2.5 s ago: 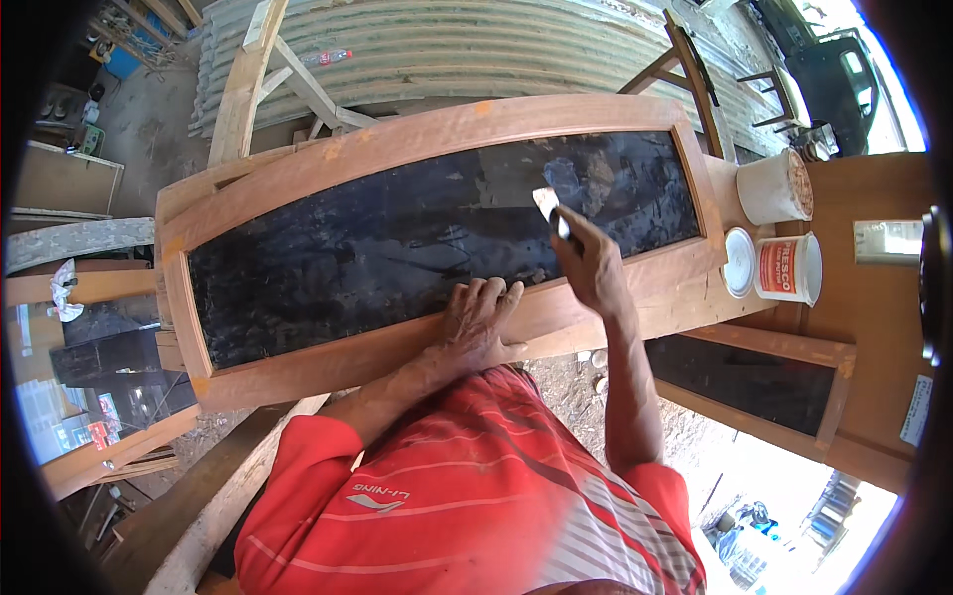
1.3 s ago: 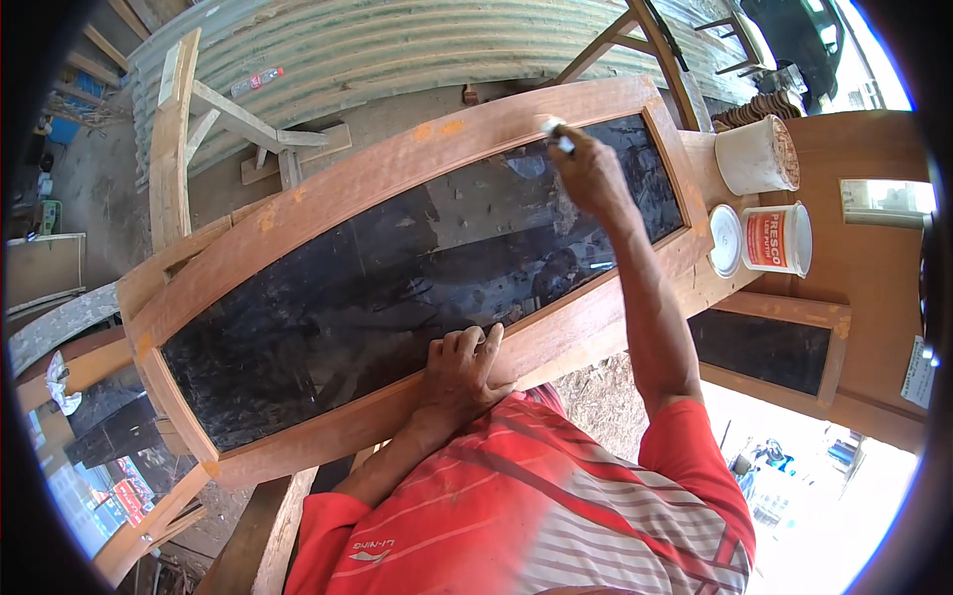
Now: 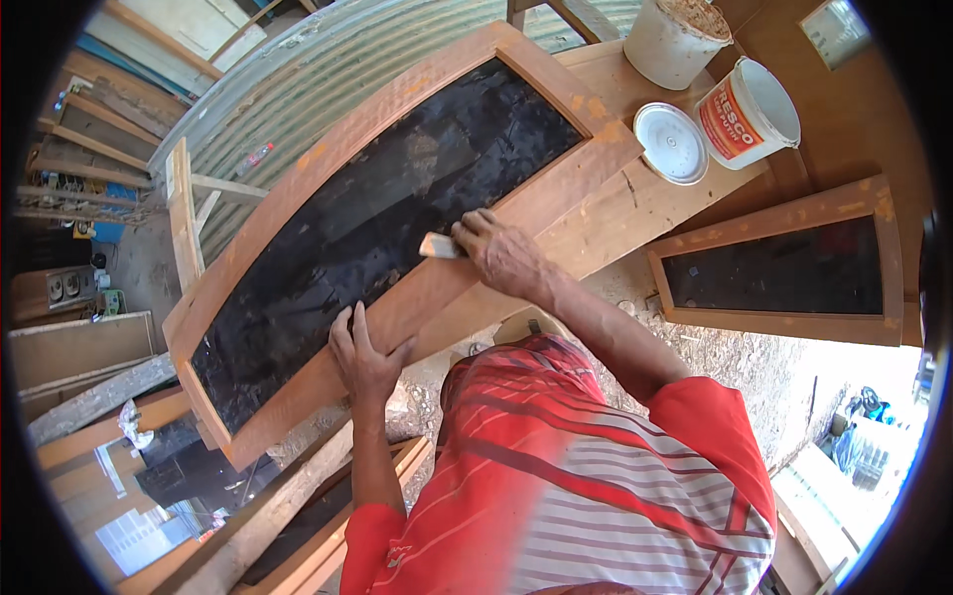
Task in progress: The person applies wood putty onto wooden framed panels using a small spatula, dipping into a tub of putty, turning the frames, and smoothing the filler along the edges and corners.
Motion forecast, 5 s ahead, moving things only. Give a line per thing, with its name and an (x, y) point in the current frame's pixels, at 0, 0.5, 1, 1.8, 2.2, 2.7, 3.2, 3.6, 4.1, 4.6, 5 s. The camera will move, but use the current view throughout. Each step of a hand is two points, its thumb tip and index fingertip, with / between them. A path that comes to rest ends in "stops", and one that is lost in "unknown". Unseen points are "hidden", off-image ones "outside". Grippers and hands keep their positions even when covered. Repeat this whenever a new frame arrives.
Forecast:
metal putty knife with dark handle: (451, 248) (460, 274) (617, 212) (565, 379) (607, 401) (658, 357) (632, 294) (625, 260) (657, 258) (652, 241) (629, 263)
left hand: (411, 339)/(358, 304) (407, 356)/(360, 325) (401, 362)/(358, 329) (463, 303)/(452, 249) (451, 302)/(447, 259) (436, 312)/(441, 269) (446, 321)/(449, 275) (456, 333)/(453, 280) (452, 327)/(450, 279) (453, 326)/(450, 279) (461, 331)/(454, 279)
right hand: (469, 253)/(463, 243) (481, 280)/(471, 269) (622, 222)/(619, 224) (571, 391)/(566, 389) (609, 414)/(596, 416) (663, 373)/(647, 359) (629, 314)/(625, 289) (631, 300)/(627, 267) (662, 280)/(659, 275) (656, 257)/(658, 246) (634, 280)/(638, 263)

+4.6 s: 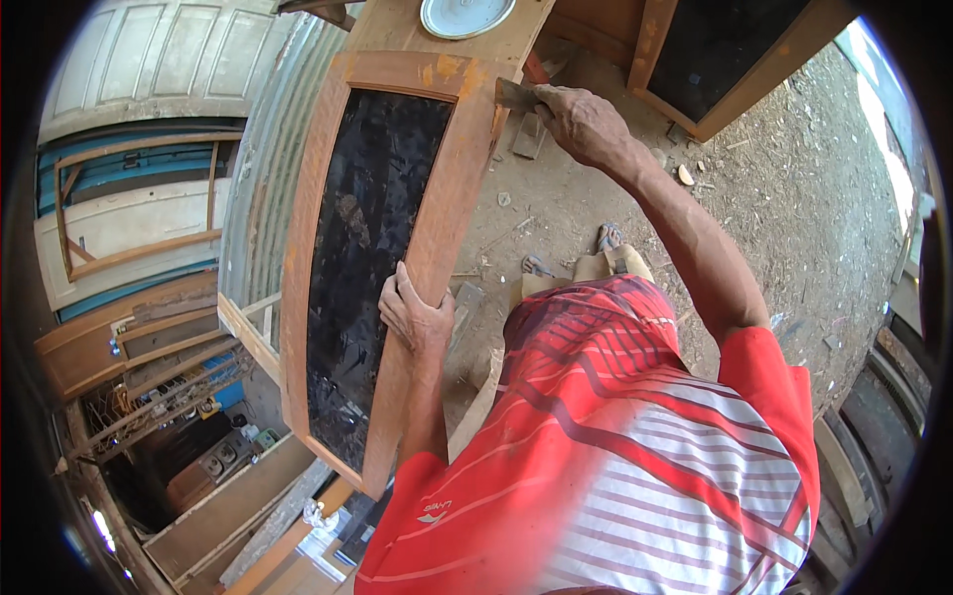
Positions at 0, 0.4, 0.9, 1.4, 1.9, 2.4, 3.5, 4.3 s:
metal putty knife with dark handle: (526, 98) (523, 135) (523, 177) (511, 171) (497, 166) (497, 193) (526, 189) (548, 102)
wooden framed panel with dark glass: (362, 260) (361, 257) (366, 241) (364, 236) stops
left hand: (442, 292)/(399, 262) (450, 292)/(401, 260) (450, 281)/(407, 244) (449, 283)/(407, 244) (451, 285)/(409, 244) (449, 285)/(407, 244) (452, 285)/(408, 244) (444, 293)/(403, 251)
right hand: (542, 107)/(539, 95) (538, 146)/(535, 127) (523, 194)/(521, 179) (507, 188)/(509, 170) (492, 191)/(502, 162) (499, 221)/(505, 190) (529, 200)/(528, 203) (539, 124)/(548, 126)

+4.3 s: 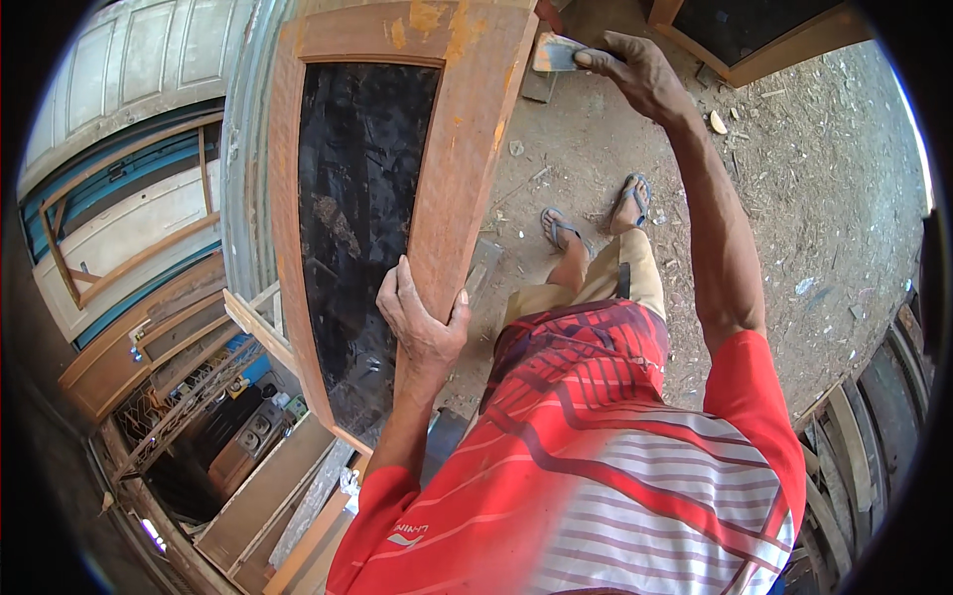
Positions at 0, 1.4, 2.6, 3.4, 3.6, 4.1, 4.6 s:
metal putty knife with dark handle: (570, 55) (604, 106) (560, 16) (553, 124) (548, 144) (524, 155) (501, 164)
right hand: (561, 85)/(571, 85) (614, 118)/(609, 136) (580, 33)/(590, 24) (562, 151)/(570, 144) (550, 174)/(544, 159) (519, 180)/(521, 149) (502, 199)/(507, 157)

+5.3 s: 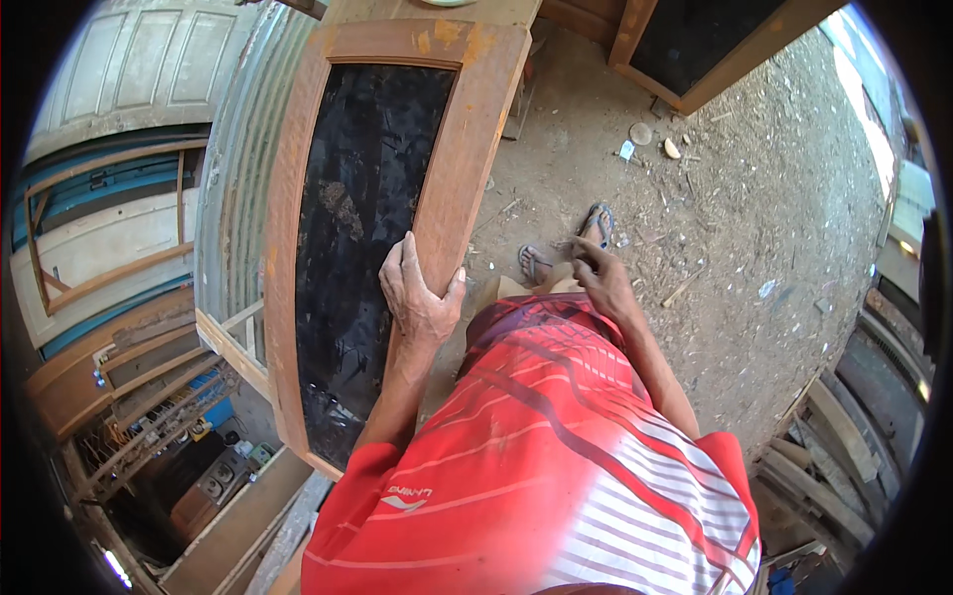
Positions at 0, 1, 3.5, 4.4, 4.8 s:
metal putty knife with dark handle: (573, 250) outside (545, 44) (559, 41) (584, 7)
wooden framed panel with dark glass: (357, 242) (296, 203) stops
left hand: (454, 274)/(408, 233) (424, 266)/(392, 254) outside outside outside
right hand: (578, 262)/(575, 237) (597, 32)/outside (593, 67)/(555, 33) (606, 64)/(567, 36) (606, 41)/(586, 0)

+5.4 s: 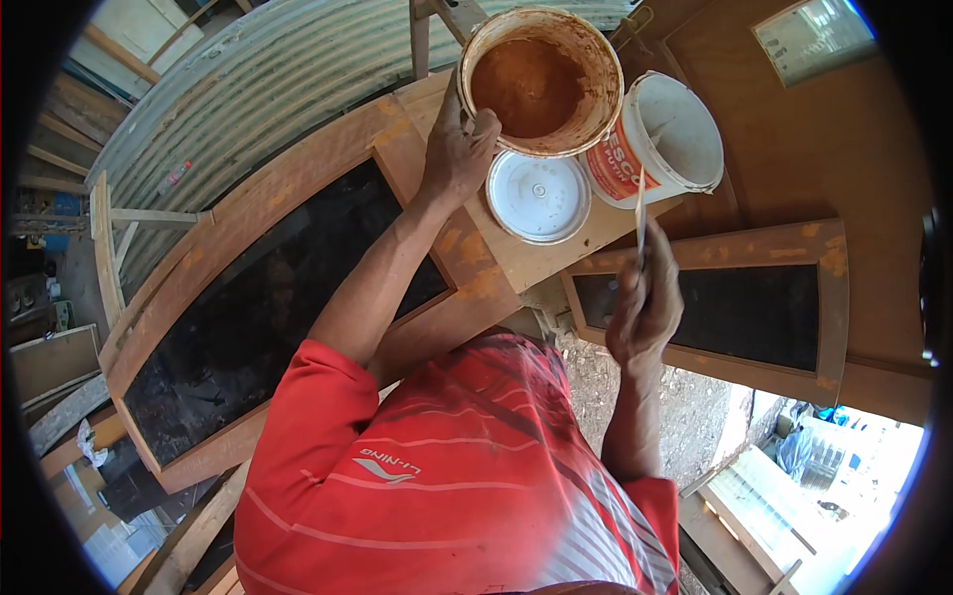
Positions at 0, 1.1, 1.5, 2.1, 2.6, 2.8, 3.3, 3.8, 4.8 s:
metal putty knife with dark handle: (642, 223) (541, 76) (537, 86) (533, 82) (529, 79) (565, 80) (608, 199) (538, 348) (432, 336)
wooden framed panel with dark glass: (268, 300) (268, 300) (268, 300) (268, 300) (268, 300) (268, 300) (268, 300) (268, 300) (344, 320)
white tub of orange wood putty: (539, 82) (560, 100) (561, 102) (560, 100) (559, 96) (547, 77) (518, 96) (498, 124) hidden
left hand: (494, 112)/(479, 69) (524, 139)/(486, 82) (527, 140)/(486, 85) (527, 139)/(493, 85) (511, 129)/(481, 79) (506, 107)/(476, 67) (509, 31)/(483, 28) (461, 127)/(436, 102) (471, 138)/(443, 122)
right hand: (624, 257)/(643, 215) (555, 85)/(553, 90) (548, 92)/(546, 107) (523, 104)/(522, 114) (559, 97)/(554, 121) (588, 97)/(579, 118) (618, 224)/(591, 224) (538, 362)/(525, 348) (421, 356)/(441, 339)

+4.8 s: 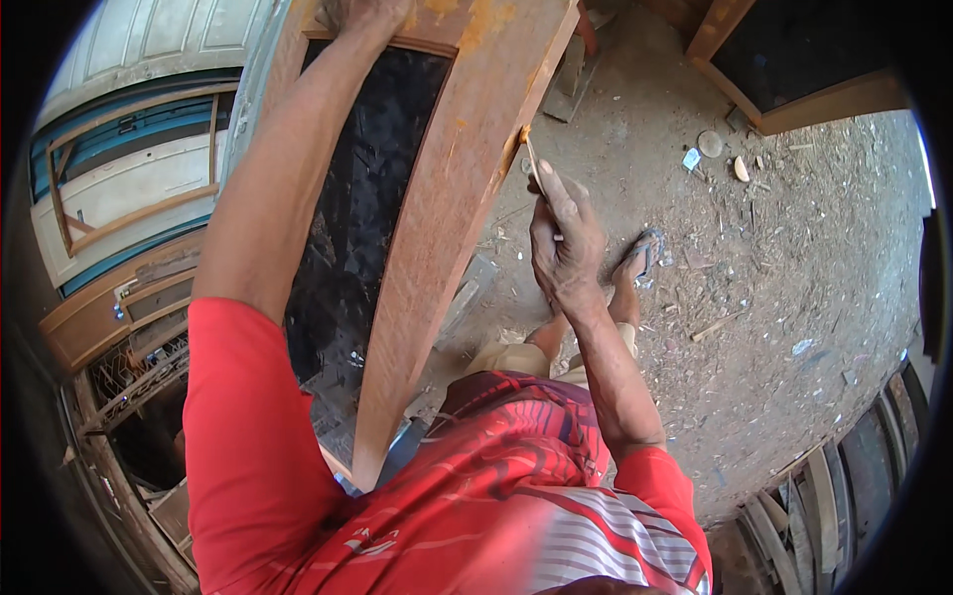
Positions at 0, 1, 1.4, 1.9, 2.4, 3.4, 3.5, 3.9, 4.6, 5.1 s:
metal putty knife with dark handle: (536, 173) (517, 174) (541, 145) (496, 218) (527, 203) (511, 165) (517, 159) (550, 155) (500, 251) (531, 173)
wooden framed panel with dark glass: (354, 208) (360, 206) (361, 209) (355, 213) (351, 214) (357, 192) (361, 189) (357, 199) (352, 209) (348, 209)
right hand: (546, 212)/(543, 165) (522, 233)/(525, 179) (562, 218)/(555, 153) (510, 271)/(509, 219) (526, 263)/(528, 207) (516, 159)/(513, 178) (522, 153)/(518, 173) (562, 156)/(552, 192) (509, 249)/(499, 284) (529, 177)/(543, 201)

